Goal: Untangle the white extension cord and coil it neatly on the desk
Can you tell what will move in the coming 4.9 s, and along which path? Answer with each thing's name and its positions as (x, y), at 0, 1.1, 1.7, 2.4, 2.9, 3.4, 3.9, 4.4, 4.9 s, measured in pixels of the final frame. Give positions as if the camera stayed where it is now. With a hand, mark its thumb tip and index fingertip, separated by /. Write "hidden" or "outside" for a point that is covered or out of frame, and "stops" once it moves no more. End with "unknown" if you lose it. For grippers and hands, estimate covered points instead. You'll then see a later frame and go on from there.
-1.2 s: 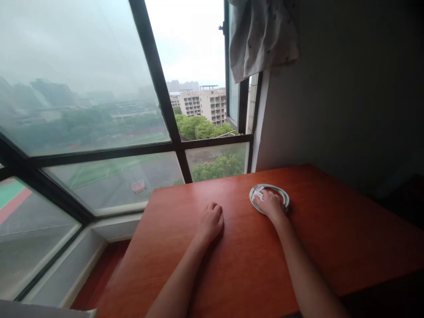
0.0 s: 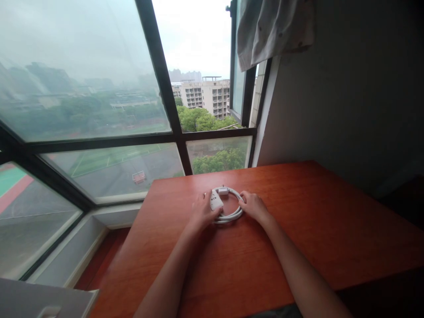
white extension cord: (226, 204) (220, 200) (221, 205) (223, 207) (243, 206) (244, 208) stops
left hand: (220, 208)/(212, 191) (198, 189)/(192, 191) (190, 187)/(192, 187) unknown
right hand: (241, 201)/(240, 199) (246, 190)/(246, 186) (255, 189)/(256, 188) (310, 185)/(313, 184) unknown

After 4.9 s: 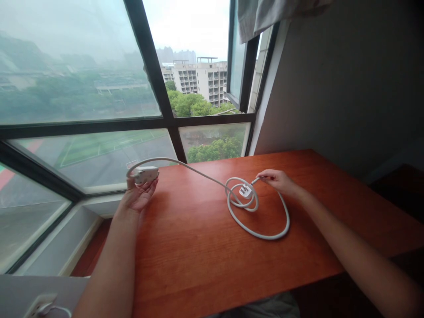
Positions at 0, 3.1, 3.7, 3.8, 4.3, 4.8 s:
left hand: (132, 174)/(149, 173) (235, 183)/(241, 173) (212, 181)/(208, 184) (212, 180)/(205, 185) (211, 174)/(207, 176) (212, 175)/(212, 167)
right hand: (260, 179)/(256, 179) (323, 202)/(308, 199) (372, 207)/(359, 205) (361, 206)/(350, 205) (305, 209)/(298, 215) (308, 196)/(301, 199)

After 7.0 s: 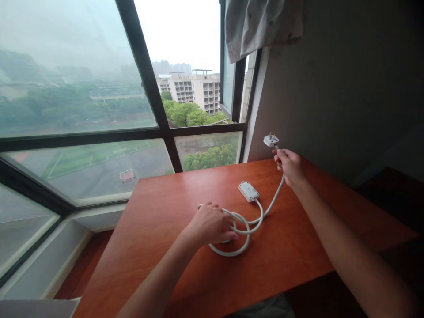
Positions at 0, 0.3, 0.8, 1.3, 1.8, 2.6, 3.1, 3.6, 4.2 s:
white extension cord: (240, 224) (240, 225) (228, 226) (220, 240) (216, 229) (209, 225) (204, 224) (207, 225) (222, 198)
left hand: (233, 234)/(226, 227) (237, 230)/(237, 232) (220, 192)/(224, 190) (225, 200)/(229, 195) (219, 190)/(220, 185) (199, 180)/(200, 174) (191, 177)/(193, 172) (157, 174)/(160, 175) (173, 181)/(174, 181)
right hand: (276, 150)/(274, 153) (269, 154)/(265, 156) (262, 161)/(258, 161) (198, 204)/(195, 208) (247, 180)/(250, 185) (234, 193)/(230, 180) (232, 214)/(217, 199) (254, 235)/(241, 216) (266, 198)/(260, 199)

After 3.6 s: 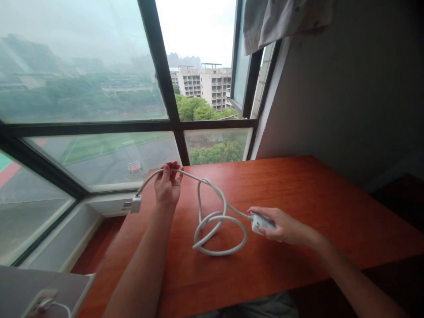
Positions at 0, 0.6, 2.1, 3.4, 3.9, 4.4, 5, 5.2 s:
white extension cord: (215, 216) (231, 192) (229, 184) (230, 191) (231, 189) (230, 191) (233, 188) (228, 188)
left hand: (169, 165)/(171, 165) (183, 173)/(183, 172) (212, 181)/(223, 182) (222, 199)/(225, 184) (224, 193)/(225, 184) (221, 187)/(217, 197) (228, 182)/(221, 200) (227, 183)/(221, 198)
right hand: (261, 230)/(248, 210) (276, 195)/(269, 195) (250, 195)/(249, 190) (251, 194)/(247, 195) (246, 194)/(248, 194) (244, 195)/(249, 191) (243, 180)/(242, 177) (234, 181)/(243, 174)

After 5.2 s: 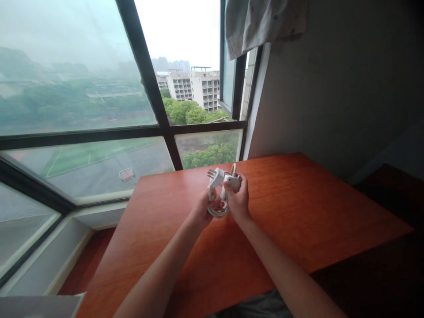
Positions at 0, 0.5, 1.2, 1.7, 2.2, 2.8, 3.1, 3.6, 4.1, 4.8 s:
white extension cord: (220, 191) (215, 192) (214, 187) (210, 187) (211, 193) (211, 193) (214, 193) (202, 193) (194, 192) (194, 192)
left hand: (218, 187)/(213, 202) (206, 183)/(208, 196) (211, 194)/(211, 192) (214, 200)/(207, 193) (200, 212)/(194, 206) (199, 199)/(194, 188) (213, 198)/(208, 185) (189, 191)/(191, 180) (232, 215)/(235, 214) (232, 220)/(235, 213)
right hand: (226, 183)/(234, 176) (217, 193)/(218, 185) (211, 202)/(212, 184) (215, 192)/(212, 186) (217, 198)/(215, 194) (242, 187)/(242, 183) (241, 190)/(239, 184) (235, 195)/(231, 189) (231, 197)/(225, 194) (221, 201)/(214, 202)

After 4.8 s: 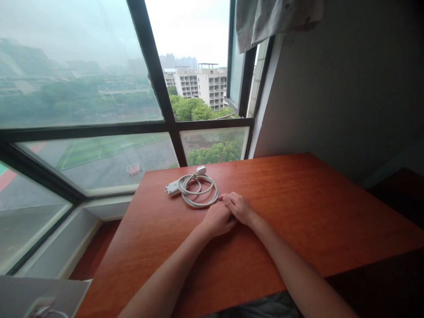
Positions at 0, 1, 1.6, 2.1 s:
right hand: (225, 199)/(218, 200) (230, 197)/(233, 207) stops

